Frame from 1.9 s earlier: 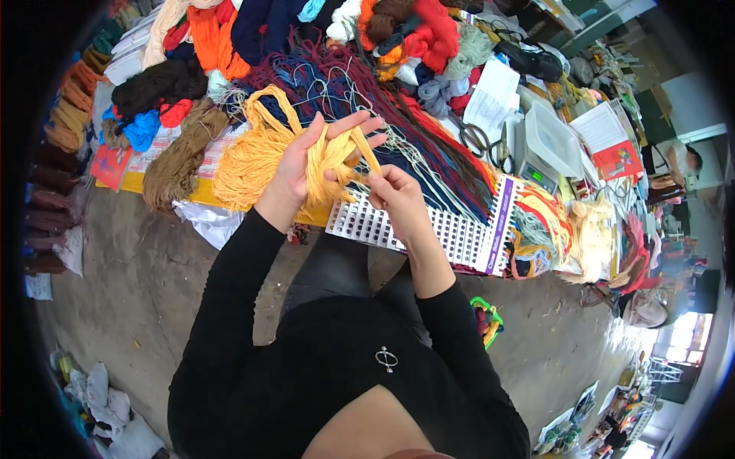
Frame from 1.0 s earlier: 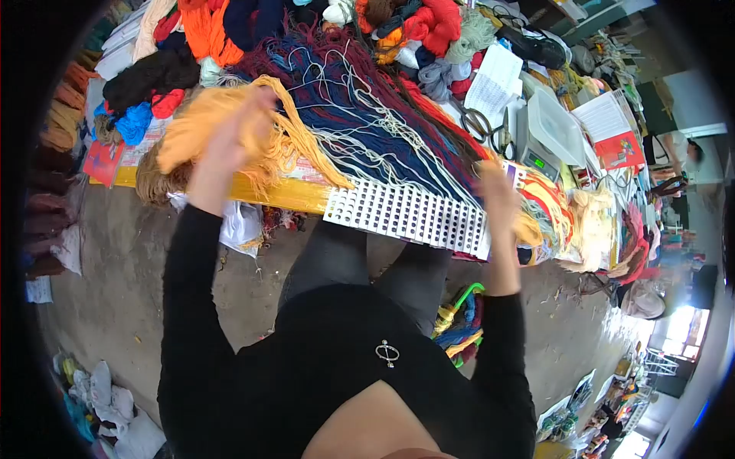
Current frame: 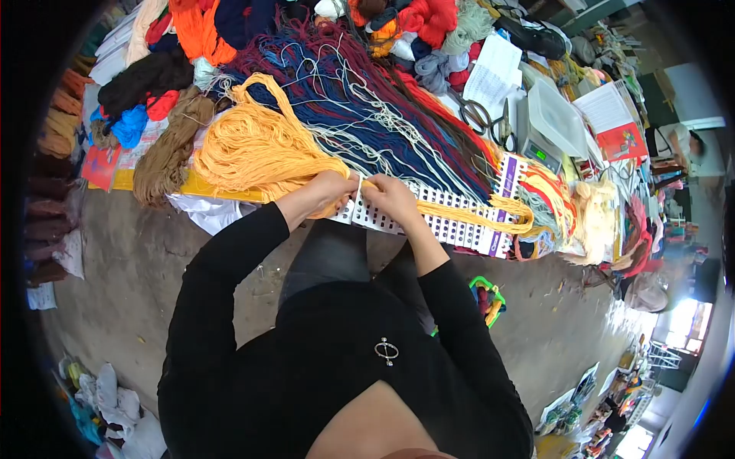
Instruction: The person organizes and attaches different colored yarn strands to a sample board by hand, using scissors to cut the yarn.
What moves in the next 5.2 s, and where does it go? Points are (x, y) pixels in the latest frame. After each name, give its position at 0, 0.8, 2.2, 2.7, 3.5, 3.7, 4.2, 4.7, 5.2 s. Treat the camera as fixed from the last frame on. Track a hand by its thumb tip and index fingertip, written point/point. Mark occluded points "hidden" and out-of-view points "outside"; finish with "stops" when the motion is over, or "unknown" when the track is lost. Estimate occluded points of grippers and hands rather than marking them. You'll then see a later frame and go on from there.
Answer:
yellow yarn bundle: (255, 146) (260, 143) (253, 150) (258, 150) (263, 131) (262, 138) (261, 141) (284, 138) (282, 137)
yellow yarn strand: (488, 220) (468, 215) hidden hidden hidden hidden hidden hidden hidden
left hand: (360, 186)/(357, 194) (329, 147)/(342, 151) (326, 169)/(326, 168) (341, 183)/(340, 180) (261, 68)/(255, 69) (320, 162)/(323, 148) (323, 164)/(333, 149) (317, 79)/(377, 78) (308, 83)/(358, 80)
right hand: (365, 189)/(369, 186) (367, 187)/(372, 179) (363, 188)/(373, 178) (357, 190)/(370, 177) (349, 195)/(355, 183) (348, 195)/(357, 182) (348, 194)/(357, 182) (397, 155)/(386, 153) (378, 142)/(370, 144)

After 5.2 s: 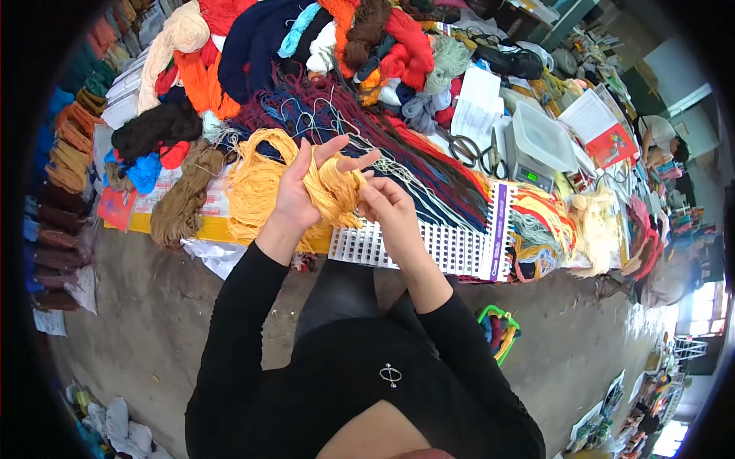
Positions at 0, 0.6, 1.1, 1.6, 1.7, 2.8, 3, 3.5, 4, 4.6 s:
yellow yarn bundle: (287, 187) (278, 185) (250, 177) (274, 196) (275, 196) (275, 194) (272, 195) (275, 188) (280, 191) (265, 192)
yellow yarn strand: hidden (445, 182) (512, 231) (485, 242) (486, 241) (488, 241) (478, 242) (466, 245) (456, 242) hidden
left hand: (304, 140)/(344, 134) (227, 123)/(244, 120) (275, 161)/(286, 159) (369, 232)/(368, 235) (369, 231)/(367, 234) (362, 220)/(360, 230) (355, 213)/(355, 225) (333, 201)/(339, 211) (368, 226)/(368, 230) (266, 178)/(267, 173)
right hand: (368, 185)/(362, 189) (575, 208)/(567, 196) (470, 197)/(467, 188) (380, 227)/(384, 228) stops

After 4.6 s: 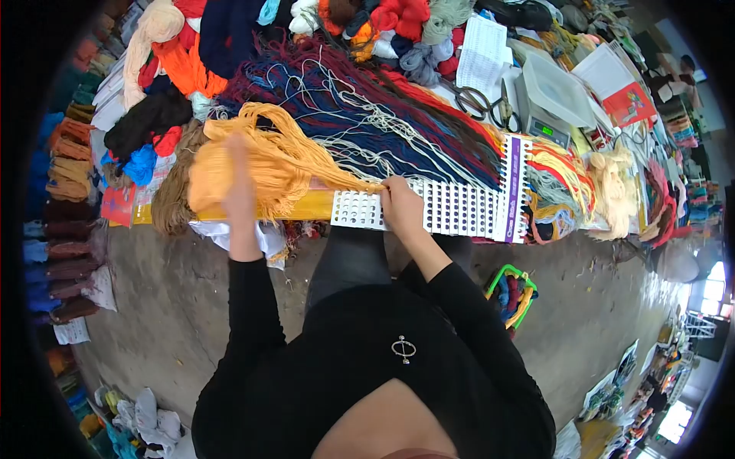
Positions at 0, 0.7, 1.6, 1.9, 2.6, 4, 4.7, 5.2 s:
yellow yarn bundle: (255, 164) (272, 168) (269, 149) (270, 160) (269, 157) (252, 153) (275, 164) (276, 165)
yellow yarn strand: hidden hidden hidden hidden hidden (508, 159) (505, 193) (497, 194)
left hand: (254, 149)/(256, 144) (359, 188)/(361, 179) (265, 88)/(263, 94) (348, 183)/(351, 171) (333, 127)/(368, 127) (256, 115)/(271, 110) (379, 194)/(383, 195) (362, 179)/(363, 189)
right hand: (382, 190)/(384, 185) (369, 198)/(379, 179) (368, 199)/(367, 188) (369, 199)/(376, 179) (371, 192)/(378, 180) (539, 149)/(530, 142) (391, 193)/(392, 190) (388, 190)/(395, 184)

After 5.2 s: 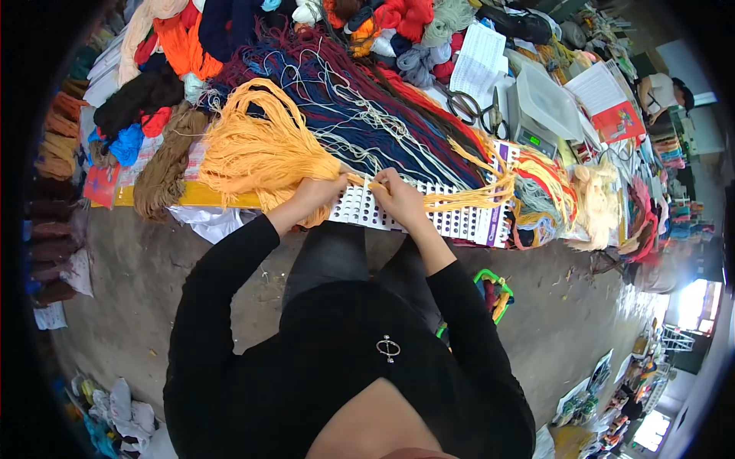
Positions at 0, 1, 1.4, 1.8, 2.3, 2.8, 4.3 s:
yellow yarn bundle: (264, 153) (269, 151) (264, 148) (266, 154) (267, 153) (270, 153) (282, 145)
yellow yarn strand: (482, 197) (459, 190) hidden hidden hidden hidden hidden
left hand: (349, 173)/(349, 183) (368, 188)/(366, 193) (294, 139)/(305, 144) (354, 180)/(356, 173) (350, 184)/(352, 174) (355, 188)/(351, 181) (313, 94)/(340, 89)
right hand: (374, 187)/(382, 181) (372, 192)/(376, 179) (367, 191)/(371, 183) (387, 186)/(391, 182) (364, 194)/(376, 180) (367, 193)/(377, 180) (373, 154)/(364, 156)

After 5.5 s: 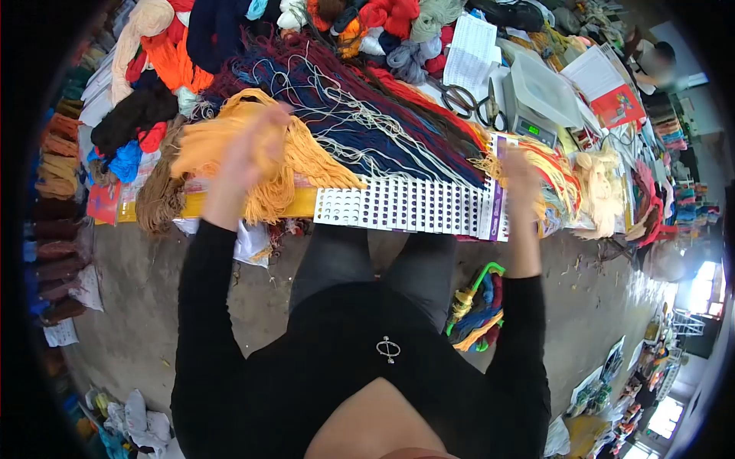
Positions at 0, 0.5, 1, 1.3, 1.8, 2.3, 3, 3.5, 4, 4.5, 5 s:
yellow yarn bundle: (253, 149) (268, 161) (269, 160) (271, 158) (269, 153) (272, 158) (265, 160) (252, 161) (260, 157) (267, 160) (270, 152)
white perforated sample card: (411, 208) (427, 210) (428, 210) (427, 208) (424, 207) (428, 206) (424, 208) (411, 207) (411, 207) (420, 205) (413, 206)
yellow yarn strand: (491, 166) (500, 206) (498, 206) (491, 204) (475, 197) (468, 197) (450, 189) hidden hidden hidden hidden
left hand: (264, 115)/(281, 111) (375, 192)/(374, 192) (369, 190)/(371, 199) (362, 178)/(363, 194) (354, 169)/(368, 166) (366, 189)/(366, 182) (362, 179)/(363, 186) (324, 162)/(327, 157) (323, 170)/(327, 157) (357, 189)/(355, 180) (272, 66)/(260, 85)
right hand: (510, 156)/(507, 146) (385, 188)/(387, 186) (381, 189)/(388, 185) (381, 189)/(387, 182) (386, 188)/(389, 180) (378, 195)/(379, 183) (374, 194)/(376, 185) (393, 188)/(398, 186) (368, 196)/(380, 182) (373, 195)/(385, 181) (371, 198)/(370, 189)

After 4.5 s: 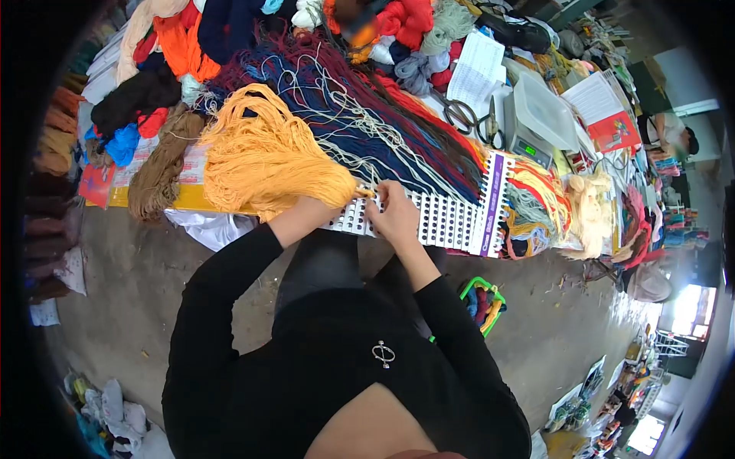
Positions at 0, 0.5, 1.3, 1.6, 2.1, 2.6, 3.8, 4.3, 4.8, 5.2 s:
yellow yarn bundle: (268, 158) (271, 150) (274, 152) (276, 152) (285, 156) (262, 147) (279, 163) stops
yellow yarn strand: hidden hidden hidden (386, 141) (429, 184) (483, 193) (490, 234) (483, 231) stops
left hand: (355, 196)/(353, 186) (284, 63)/(268, 81) (346, 105)/(393, 108) (351, 109)/(393, 113) (294, 90)/(316, 102) (212, 63)/(226, 57) (361, 191)/(371, 198) (381, 196)/(382, 200) (370, 193)/(368, 197) (369, 185)/(367, 201)
right hand: (370, 203)/(383, 190) (369, 206)/(368, 197) (386, 162)/(378, 155) (392, 155)/(383, 159) (495, 194)/(487, 196) (563, 175)/(557, 175) (406, 202)/(410, 193) (394, 200)/(396, 198) (388, 201)/(395, 192) (387, 201)/(394, 192)

